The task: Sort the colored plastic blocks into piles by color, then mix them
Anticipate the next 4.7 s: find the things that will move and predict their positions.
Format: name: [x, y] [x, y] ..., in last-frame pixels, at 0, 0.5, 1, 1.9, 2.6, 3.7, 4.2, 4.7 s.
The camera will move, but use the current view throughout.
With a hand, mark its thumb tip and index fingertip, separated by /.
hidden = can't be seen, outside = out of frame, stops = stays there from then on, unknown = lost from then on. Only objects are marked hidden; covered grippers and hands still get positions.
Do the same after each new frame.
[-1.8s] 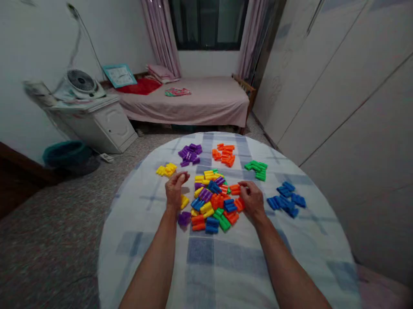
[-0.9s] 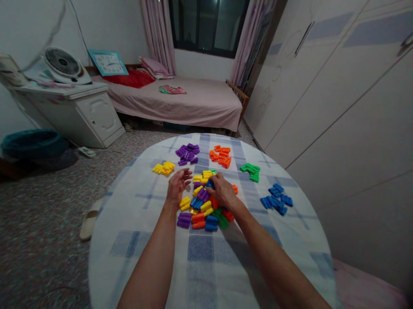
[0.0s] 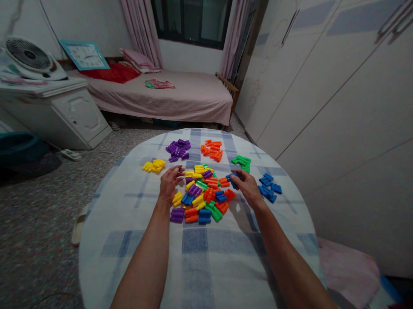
blue plastic block: [232, 179] [188, 168] [188, 169] [236, 172] [257, 190] hidden hidden hidden
blue plastic block: [221, 197] [221, 197] [221, 197] [221, 197] [221, 197] [232, 189] hidden hidden
left hand: [179, 168]/[181, 166] [183, 170]/[185, 164] [191, 175]/[188, 165] [177, 169]/[178, 165] [176, 170]/[178, 167] [174, 181]/[177, 181] [178, 181]/[179, 182] [178, 181]/[179, 182]
right hand: [230, 175]/[229, 171] [187, 171]/[186, 163] [192, 172]/[188, 165] [235, 174]/[233, 165] [229, 197]/[226, 187] [231, 197]/[229, 186] [248, 193]/[246, 189] unknown

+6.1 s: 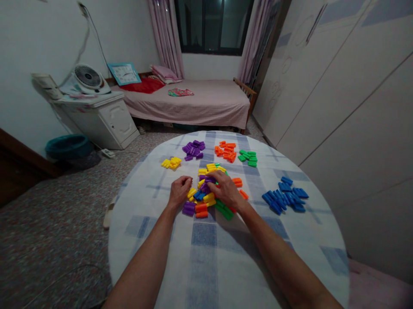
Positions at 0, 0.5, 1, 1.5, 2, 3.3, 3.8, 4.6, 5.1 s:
purple plastic block: [205, 188] [205, 187] [208, 152] [206, 157] stops
purple plastic block: hidden hidden [202, 178] [202, 178] [202, 178] [228, 176] [203, 162] [191, 167] [191, 167]
right hand: [209, 183]/[206, 176] [206, 187]/[202, 178] [208, 154]/[206, 150] [213, 175]/[209, 170] [207, 178]/[202, 175] [232, 176]/[229, 173] [209, 160]/[207, 157] [230, 171]/[228, 166] [247, 182]/[242, 178]

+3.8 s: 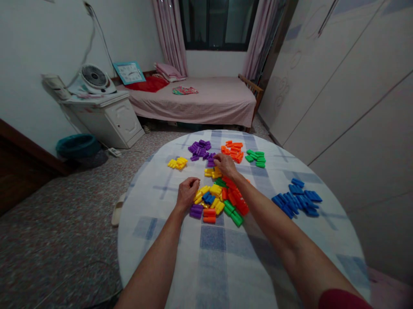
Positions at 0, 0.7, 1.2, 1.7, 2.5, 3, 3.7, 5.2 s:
purple plastic block: [210, 162] [198, 167] [198, 167] [201, 161] hidden hidden hidden hidden
yellow plastic block: [208, 173] [208, 173] [208, 173] [208, 173] [208, 173] [208, 173] [208, 171] [185, 172]
left hand: [199, 181]/[200, 181] [198, 181]/[200, 180] [196, 184]/[198, 177] [205, 164]/[202, 161] [211, 159]/[214, 157] [217, 159]/[218, 157] [208, 176]/[209, 165] [216, 175]/[218, 172]
right hand: [216, 160]/[213, 157] [238, 172]/[236, 166] [256, 183]/[251, 179] [254, 185]/[250, 180] [253, 186]/[248, 182] stops

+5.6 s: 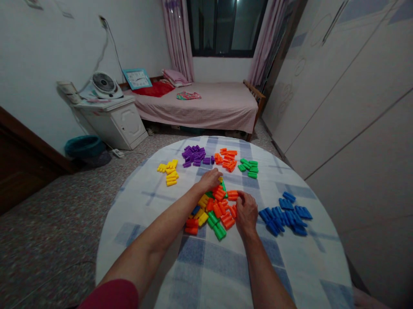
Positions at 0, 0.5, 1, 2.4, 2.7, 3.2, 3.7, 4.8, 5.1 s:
yellow plastic block: [220, 179] [168, 168] [164, 167] hidden hidden hidden hidden hidden hidden
yellow plastic block: hidden [183, 205] [183, 205] [183, 202] [185, 199] [180, 199] [158, 171] [163, 168] [163, 168]
left hand: [219, 181]/[222, 179] [171, 168]/[171, 166] [166, 170]/[165, 168] [185, 197]/[186, 192] [188, 205]/[188, 199] [186, 200]/[184, 195] [158, 171]/[158, 169] [165, 174]/[164, 169] [166, 173]/[166, 169]
right hand: [241, 199]/[237, 193] [240, 198]/[237, 193] [240, 198]/[237, 193] [241, 199]/[237, 192] [240, 199]/[237, 192] [240, 199]/[237, 192] [240, 199]/[236, 193] [223, 193]/[223, 185] [219, 196]/[219, 186]

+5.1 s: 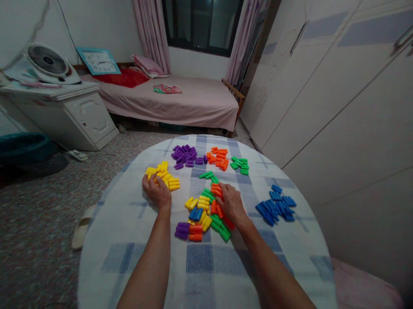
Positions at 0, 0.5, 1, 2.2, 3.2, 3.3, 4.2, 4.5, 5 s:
orange plastic block: [217, 190] [221, 160] [211, 158] [215, 167] hidden hidden hidden hidden hidden
orange plastic block: hidden [224, 211] [224, 211] [220, 207] [222, 200] [227, 181] [214, 168] stops
left hand: [157, 178]/[157, 174] [157, 177]/[157, 174] [158, 177]/[158, 174] [159, 177]/[159, 174] [160, 176]/[160, 174] [160, 176]/[160, 174] [160, 176]/[161, 174] [161, 176]/[160, 174] [175, 175]/[177, 172]
right hand: [218, 197]/[217, 186] [221, 160]/[223, 153] [210, 159]/[210, 152] [221, 213]/[218, 201] [220, 204]/[218, 195] [223, 185]/[222, 174] [214, 174]/[217, 169] [213, 188]/[216, 182] [213, 172]/[209, 178]

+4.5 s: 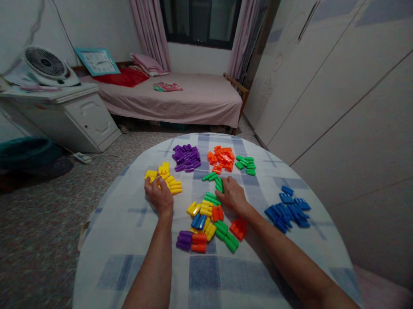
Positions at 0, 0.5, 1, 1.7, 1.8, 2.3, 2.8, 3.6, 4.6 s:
green plastic block: [219, 185] [217, 185] [183, 181] [180, 183] [188, 184] [202, 184] [255, 170] [260, 170] [260, 170]
green plastic block: [210, 177] [207, 178] [197, 181] [208, 178] [207, 181] [209, 177] [209, 177] [212, 183] [250, 174]
left hand: [160, 179]/[160, 177] [175, 179]/[177, 175] [184, 178]/[183, 178] [186, 178]/[186, 178] [189, 179]/[190, 176] [185, 177]/[193, 175] [189, 179]/[193, 176] stops
right hand: [217, 190]/[220, 184] [216, 174]/[212, 181] [193, 183]/[194, 182] [208, 180]/[209, 178] [206, 182]/[206, 180] [201, 186]/[199, 183] [263, 167]/[261, 163] [214, 184]/[210, 181] [241, 233]/[234, 215]

